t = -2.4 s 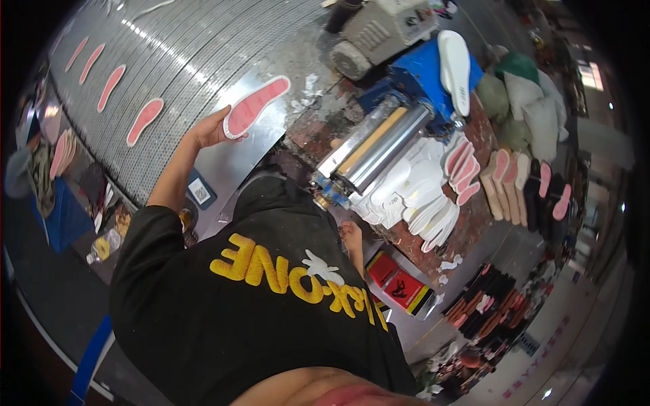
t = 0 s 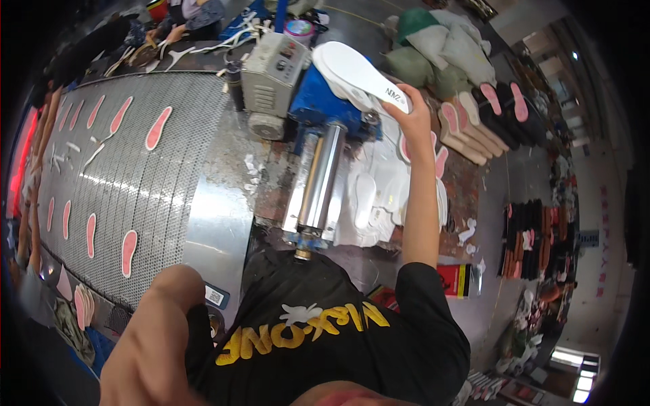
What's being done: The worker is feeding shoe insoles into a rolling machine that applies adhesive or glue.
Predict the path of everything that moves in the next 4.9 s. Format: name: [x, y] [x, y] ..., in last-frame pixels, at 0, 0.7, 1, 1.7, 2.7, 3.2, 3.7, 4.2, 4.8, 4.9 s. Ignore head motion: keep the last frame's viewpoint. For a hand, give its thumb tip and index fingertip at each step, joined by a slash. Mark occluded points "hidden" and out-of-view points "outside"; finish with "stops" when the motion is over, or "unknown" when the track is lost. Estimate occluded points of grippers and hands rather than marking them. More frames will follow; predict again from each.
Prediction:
white insole with pink underside: [361, 76] [317, 190] [270, 183] [167, 214] [186, 125] stops
white insole with pink underside: [364, 200] [364, 200] [364, 200] hidden hidden [368, 195] [357, 195] [279, 180] [200, 209] [195, 216]
left hand: outside [279, 201]/[293, 163] [247, 197]/[258, 164] [155, 224]/[168, 220] [185, 152]/[186, 148] [228, 217]/[231, 217] [285, 197]/[295, 166] [264, 187]/[273, 157] [209, 212]/[214, 198] [202, 216]/[206, 203]
right hand: [386, 110]/[400, 90] [354, 219]/[362, 189] [352, 249]/[351, 239] [346, 258]/[346, 257] [366, 264]/[372, 261] [356, 218]/[374, 218] [364, 218]/[372, 194] [348, 247]/[349, 240] [346, 261]/[344, 263] [346, 257]/[344, 257]

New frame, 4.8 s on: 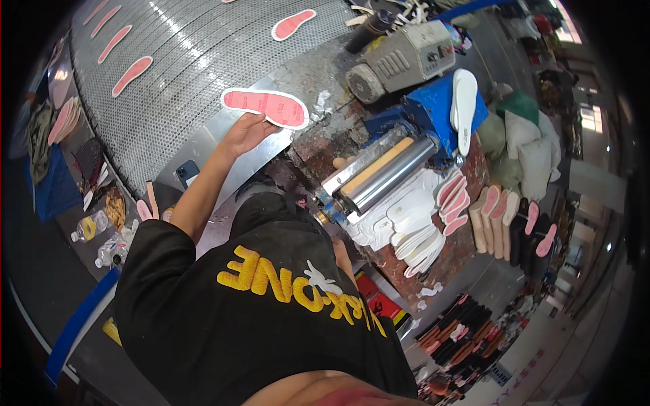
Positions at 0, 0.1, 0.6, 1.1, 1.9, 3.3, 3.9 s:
white insole with pink underside: [266, 107] [253, 108] [151, 80] stops
white insole with pink underside: [464, 110] [464, 110] [464, 110] [464, 110] [464, 110] [450, 105] [419, 215]
left hand: [261, 113]/[274, 104] [250, 111]/[261, 103] [159, 137]/[165, 134] [234, 152]/[230, 155] [235, 165]/[226, 156] [248, 170]/[236, 162] [275, 148]/[281, 139]
right hand: [327, 239]/[324, 238] [330, 236]/[328, 234] [336, 233]/[332, 233] [370, 239]/[372, 231] [236, 212]/[236, 203] [454, 135]/[467, 137] [446, 237]/[446, 229]

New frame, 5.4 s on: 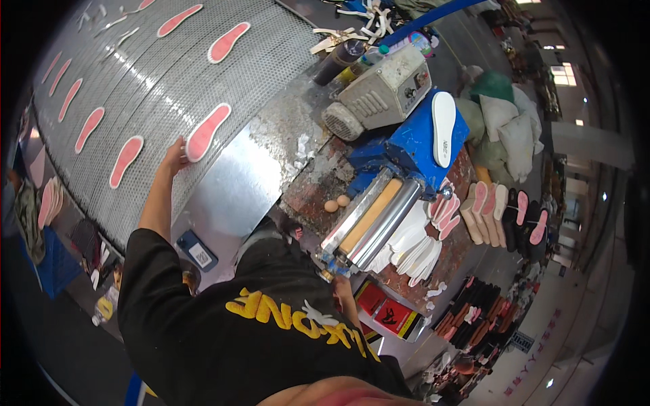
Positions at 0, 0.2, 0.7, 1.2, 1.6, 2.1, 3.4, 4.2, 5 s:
white insole with pink underside: [207, 132] [225, 108] [283, 76] [264, 54] stops
white insole with pink underside: [377, 219] [377, 219] [377, 219] [377, 219] [387, 212] [391, 230] [385, 230] [400, 251] [343, 199]
left hand: [184, 132]/[195, 138] [203, 107]/[208, 110] [272, 73]/[271, 73] [243, 160]/[245, 163] [246, 231]/[247, 232] [235, 226]/[237, 229] [245, 219]/[244, 224] [283, 202]/[286, 194] [303, 188]/[328, 162]
right hand: [333, 277]/[330, 281] [330, 291]/[326, 294] [320, 292]/[316, 296] [365, 245]/[372, 244] [352, 210]/[379, 216] [363, 224]/[379, 230] [356, 231]/[381, 235] [391, 270]/[406, 259] [346, 262]/[361, 251]

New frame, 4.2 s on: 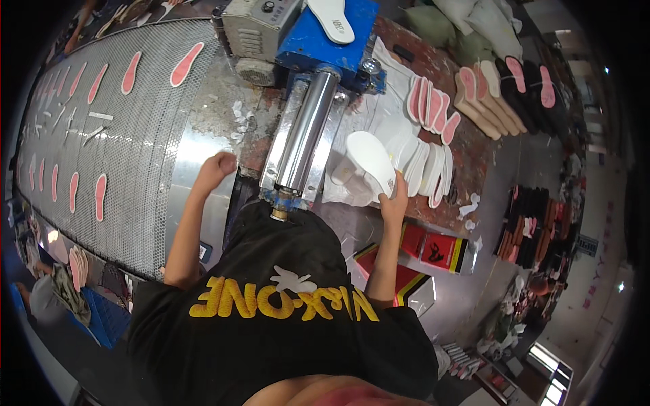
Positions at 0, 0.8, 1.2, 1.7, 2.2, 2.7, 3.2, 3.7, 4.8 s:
white insole with pink underside: [372, 162] [256, 130] [193, 152] [169, 185] [121, 205] stops
white insole with pink underside: hidden hidden hidden hidden hidden [351, 152] [382, 168] [278, 139] [168, 193]
left hand: [233, 167]/[234, 158] [234, 144]/[242, 109] [202, 169]/[202, 147] [173, 184]/[177, 177] [148, 216]/[151, 213] [209, 173]/[211, 167] [255, 143]/[264, 122] [259, 143]/[273, 105] [184, 181]/[192, 172]
right hand: [383, 192]/[396, 173] [341, 204]/[353, 187] [343, 186]/[361, 179] [362, 173]/[356, 181] [365, 170]/[356, 176] [359, 173]/[377, 170] [403, 183]/[405, 169] [359, 164]/[347, 158] [332, 206]/[331, 208]

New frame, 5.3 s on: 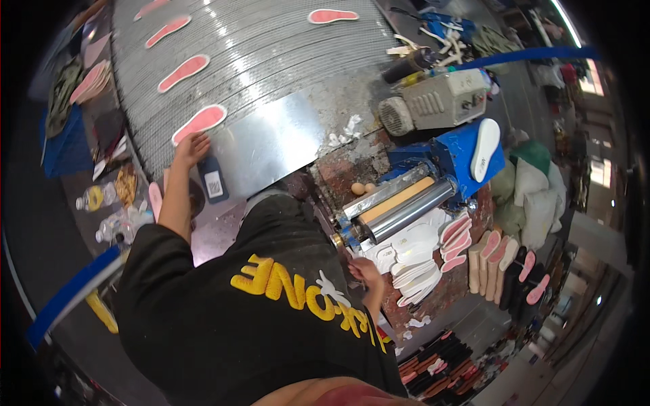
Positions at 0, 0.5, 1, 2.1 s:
white insole with pink underside: [199, 124] [202, 118] [205, 131] [200, 65]
white insole with pink underside: [485, 148] [485, 148] [497, 153] [372, 172]
left hand: [196, 132]/[202, 132] [196, 116]/[192, 112] [204, 128]/[201, 119] [351, 159]/[388, 154]
right hand: [356, 261]/[356, 267] [487, 170]/[496, 177] [480, 172]/[498, 176] [358, 257]/[369, 249]

